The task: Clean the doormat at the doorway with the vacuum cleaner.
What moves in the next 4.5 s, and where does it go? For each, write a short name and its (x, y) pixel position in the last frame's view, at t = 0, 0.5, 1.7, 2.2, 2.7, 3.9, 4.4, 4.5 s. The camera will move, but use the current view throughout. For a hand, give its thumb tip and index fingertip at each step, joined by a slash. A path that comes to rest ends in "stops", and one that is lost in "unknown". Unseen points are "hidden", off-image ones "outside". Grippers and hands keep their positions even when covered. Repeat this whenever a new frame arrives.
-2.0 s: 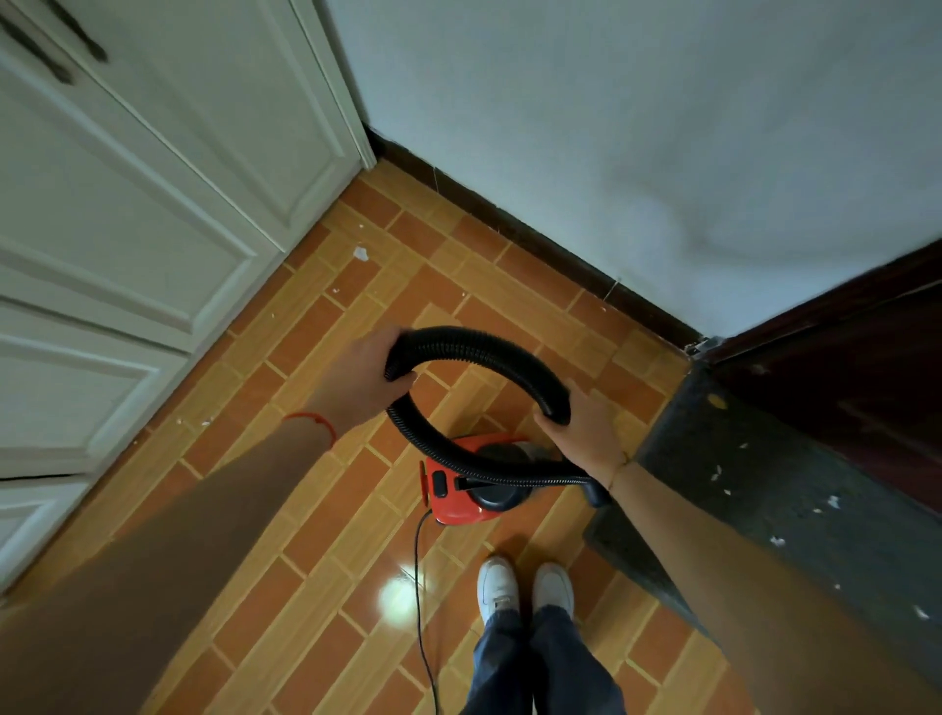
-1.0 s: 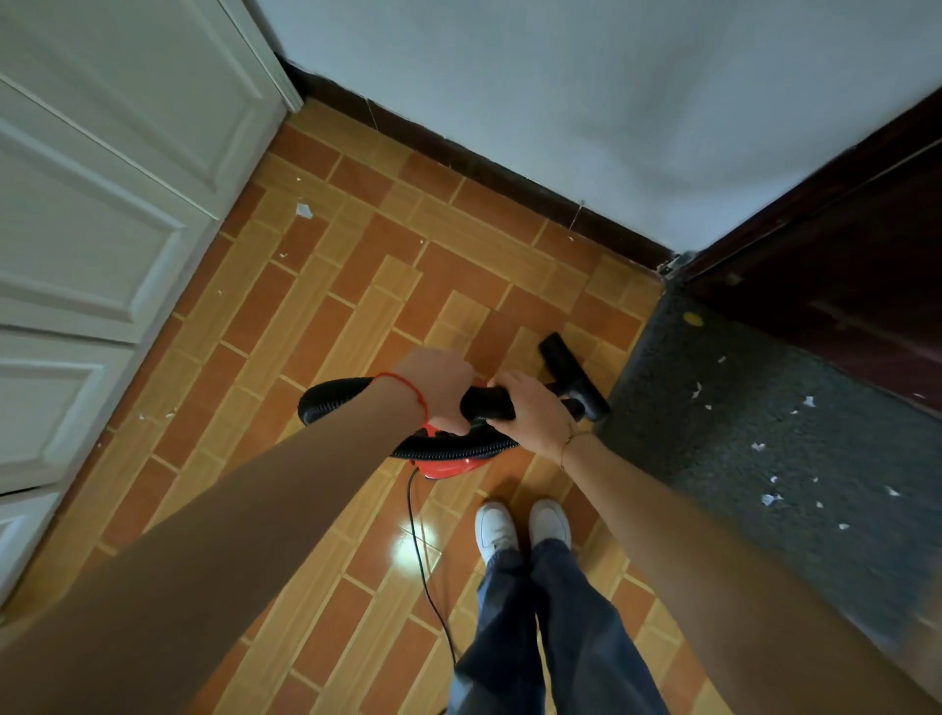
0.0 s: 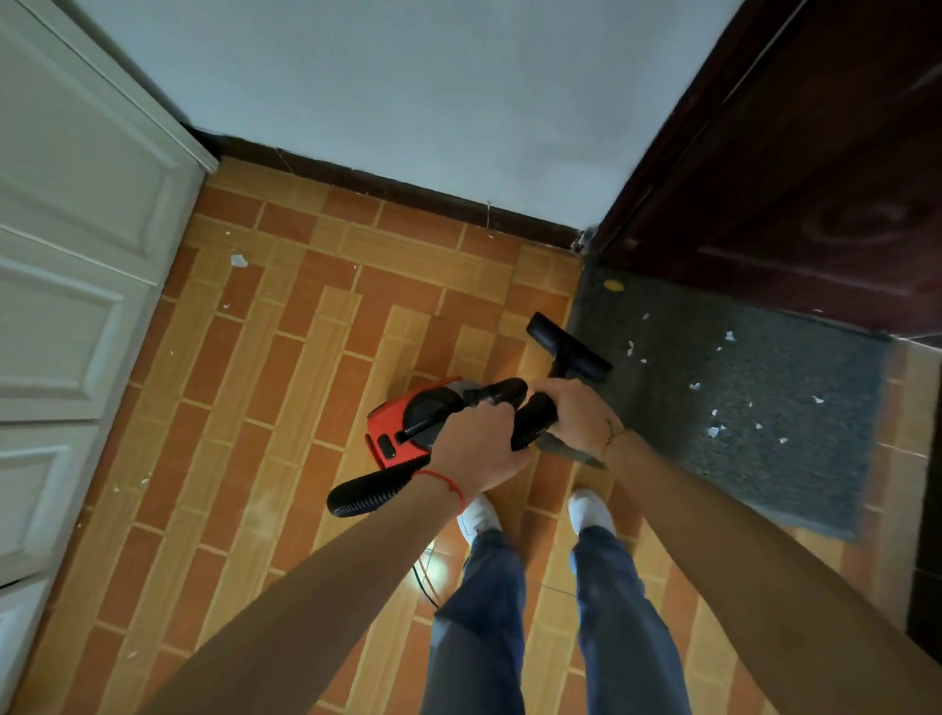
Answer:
black vacuum hose and wand with floor nozzle: (556, 374) (626, 416) (703, 525) (713, 516) (753, 411) (736, 412) (706, 541) (702, 557)
left hand: (523, 439)/(505, 427) (617, 489)/(598, 489) (708, 621)/(694, 617) (714, 608)/(699, 606) (760, 492)/(752, 497) (742, 495)/(735, 501) (714, 638)/(699, 640) (705, 655)/(690, 656)
right hand: (542, 416)/(535, 414) (610, 456)/(610, 458) (690, 573)/(683, 555) (696, 557)/(696, 551) (740, 457)/(740, 451) (719, 460)/(714, 455) (694, 585)/(689, 583) (695, 618)/(684, 605)

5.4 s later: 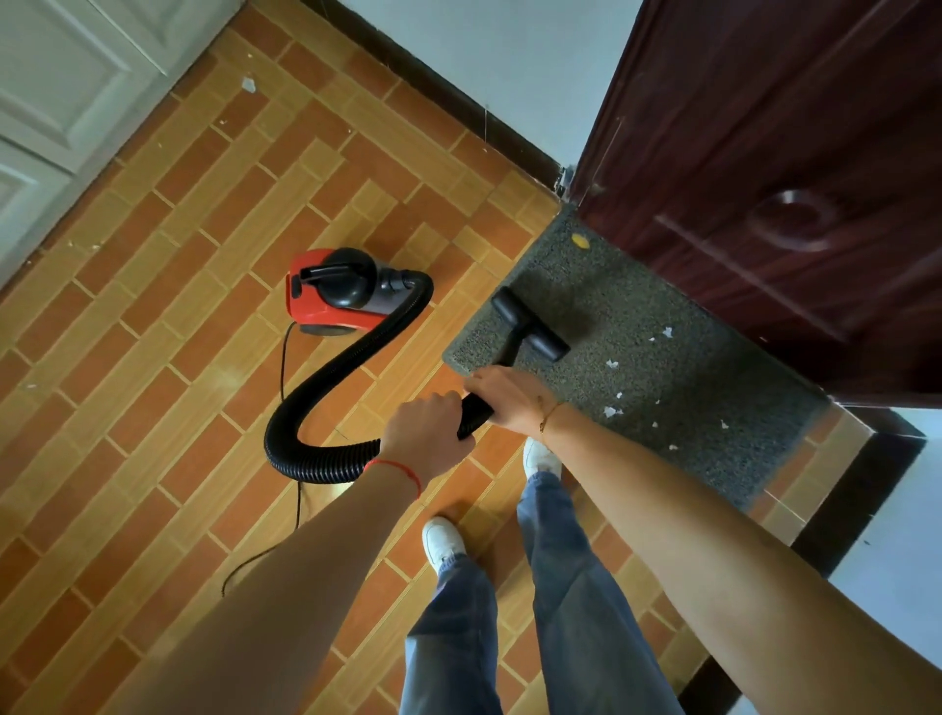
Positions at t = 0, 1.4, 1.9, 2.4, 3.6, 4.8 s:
black vacuum hose and wand with floor nozzle: (508, 355) (540, 297) (446, 408) (438, 431) (569, 314) (524, 349)
left hand: (462, 422)/(450, 415) (495, 362)/(484, 364) (387, 480)/(372, 476) (380, 501)/(365, 496) (529, 381)/(517, 380) (479, 417)/(466, 420)
right hand: (480, 398)/(476, 395) (508, 342)/(508, 341) (407, 453)/(411, 446) (401, 470)/(404, 463) (541, 351)/(534, 351) (495, 394)/(498, 395)

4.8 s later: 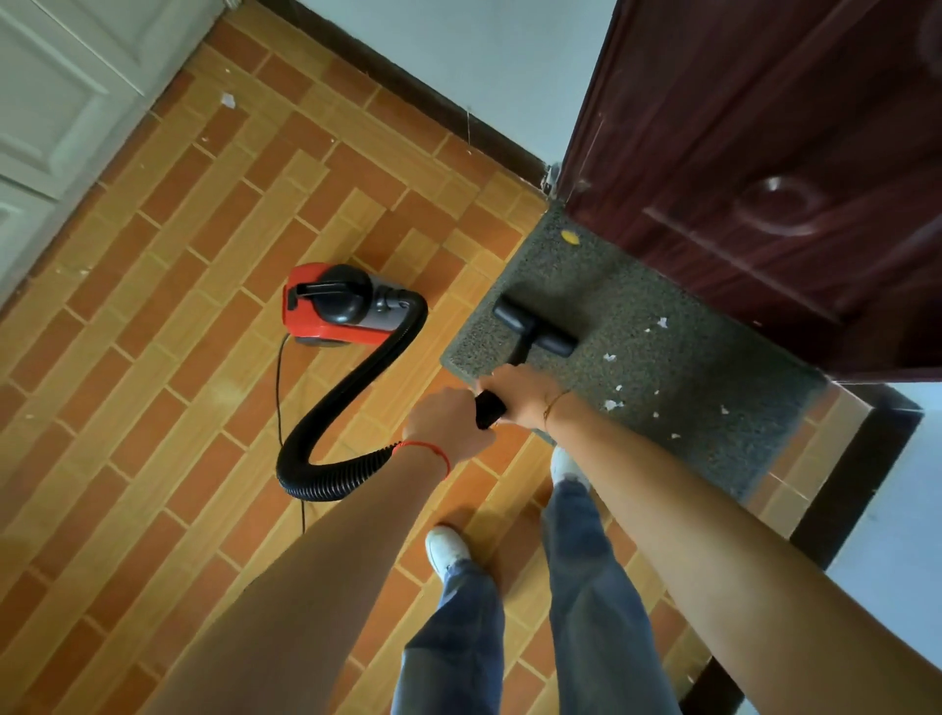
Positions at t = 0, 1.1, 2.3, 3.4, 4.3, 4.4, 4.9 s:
black vacuum hose and wand with floor nozzle: (520, 354) (525, 402) (670, 307) (544, 492) (688, 382) (704, 367) (743, 327)
left hand: (479, 425)/(466, 428) (489, 463)/(475, 458) (647, 377)/(636, 378) (501, 567)/(487, 563) (659, 456)/(646, 456) (681, 442)/(670, 439) (732, 400)/(716, 398)
right hand: (493, 400)/(497, 401) (501, 438)/(503, 436) (650, 356)/(647, 355) (516, 531)/(518, 527) (670, 424)/(657, 419) (689, 411)/(674, 405) (730, 372)/(715, 370)

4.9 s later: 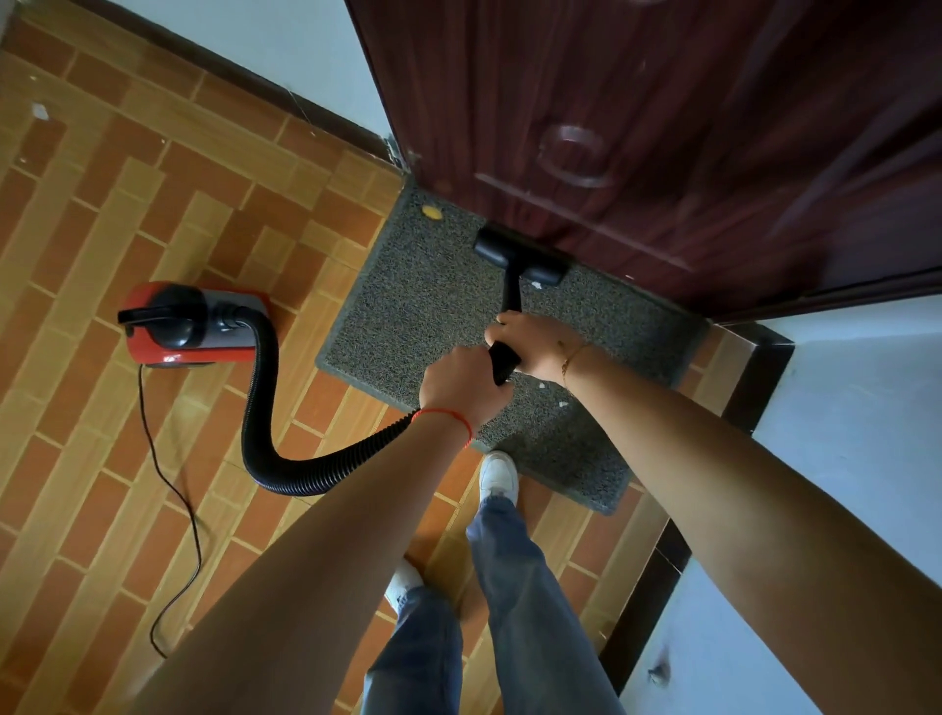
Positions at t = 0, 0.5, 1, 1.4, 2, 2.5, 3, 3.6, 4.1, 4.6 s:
black vacuum hose and wand with floor nozzle: (511, 298) (456, 373) (367, 499) (357, 518) (448, 391) (502, 302) (480, 345) (392, 512) (374, 551) (432, 463)
left hand: (498, 380)/(484, 380) (428, 455)/(414, 457) (325, 587)/(309, 588) (317, 606)/(300, 604) (415, 475)/(402, 477) (483, 385)/(470, 387) (458, 428)/(442, 429) (353, 602)/(336, 605) (333, 645)/(321, 642) (400, 553)/(384, 553)
right hand: (512, 346)/(500, 346) (452, 418)/(439, 413) (361, 538)/(349, 533) (356, 556)/(342, 548) (446, 434)/(433, 430) (502, 352)/(489, 352) (473, 397)/(465, 394) (381, 552)/(380, 556) (372, 590)/(363, 582) (429, 504)/(418, 499)

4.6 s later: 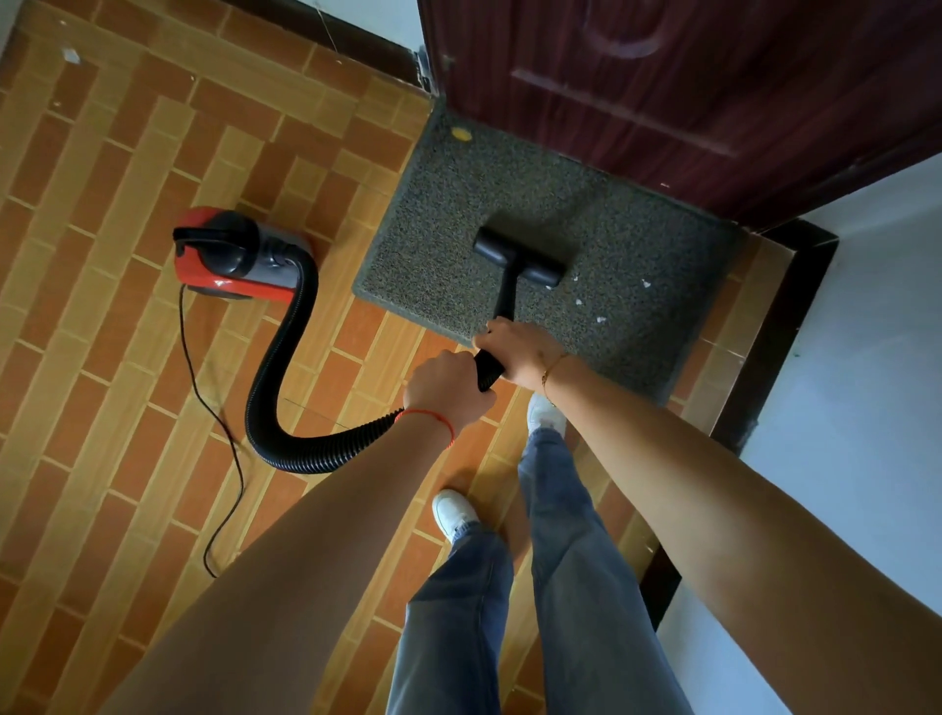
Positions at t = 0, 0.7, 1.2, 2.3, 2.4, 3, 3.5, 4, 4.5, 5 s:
black vacuum hose and wand with floor nozzle: (505, 302) (585, 145) (579, 164) (466, 413) (469, 410) (536, 322) (611, 206) (647, 152) (621, 227) (560, 361)
left hand: (480, 386)/(465, 386) (573, 222)/(559, 222) (564, 239)/(549, 239) (429, 497)/(414, 494) (432, 494)/(419, 493) (508, 398)/(494, 401) (589, 286)/(576, 287) (634, 230)/(620, 229) (606, 306)/(592, 305) (535, 443)/(519, 443)
right hand: (501, 351)/(489, 349) (576, 198)/(568, 202) (568, 223)/(561, 226) (453, 460)/(449, 457) (460, 456)/(453, 453) (529, 368)/(518, 372) (597, 254)/(587, 260) (639, 200)/(629, 209) (608, 284)/(600, 287) (547, 414)/(544, 416)

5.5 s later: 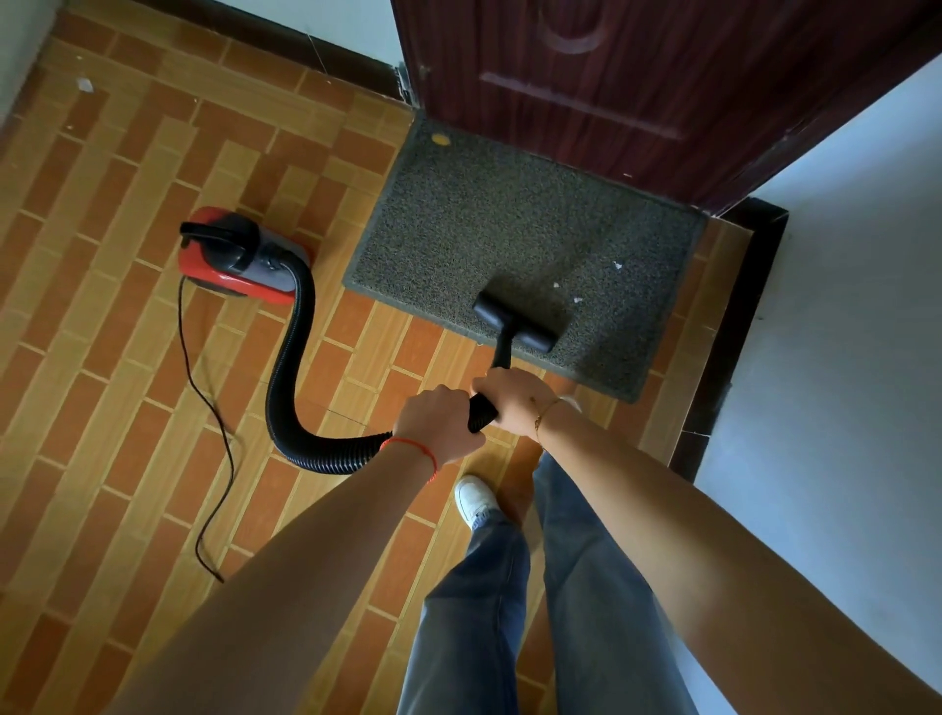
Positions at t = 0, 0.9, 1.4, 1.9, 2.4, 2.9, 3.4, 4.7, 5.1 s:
black vacuum hose and wand with floor nozzle: (502, 355) (584, 249) (634, 154) (645, 141) (606, 237) (549, 346) (537, 381) (689, 175) (708, 160)
left hand: (471, 426)/(457, 422) (565, 318)/(552, 318) (619, 217)/(609, 217) (634, 204)/(619, 206) (589, 306)/(575, 303) (520, 422)/(508, 417) (501, 455)/(493, 452) (675, 235)/(664, 233) (700, 218)/(685, 221)
right hand: (487, 400)/(486, 401) (577, 294)/(562, 298) (623, 204)/(614, 209) (632, 193)/(626, 198) (595, 289)/(594, 292) (532, 396)/(533, 397) (522, 427)/(516, 424) (674, 224)/(667, 226) (693, 212)/(693, 215)

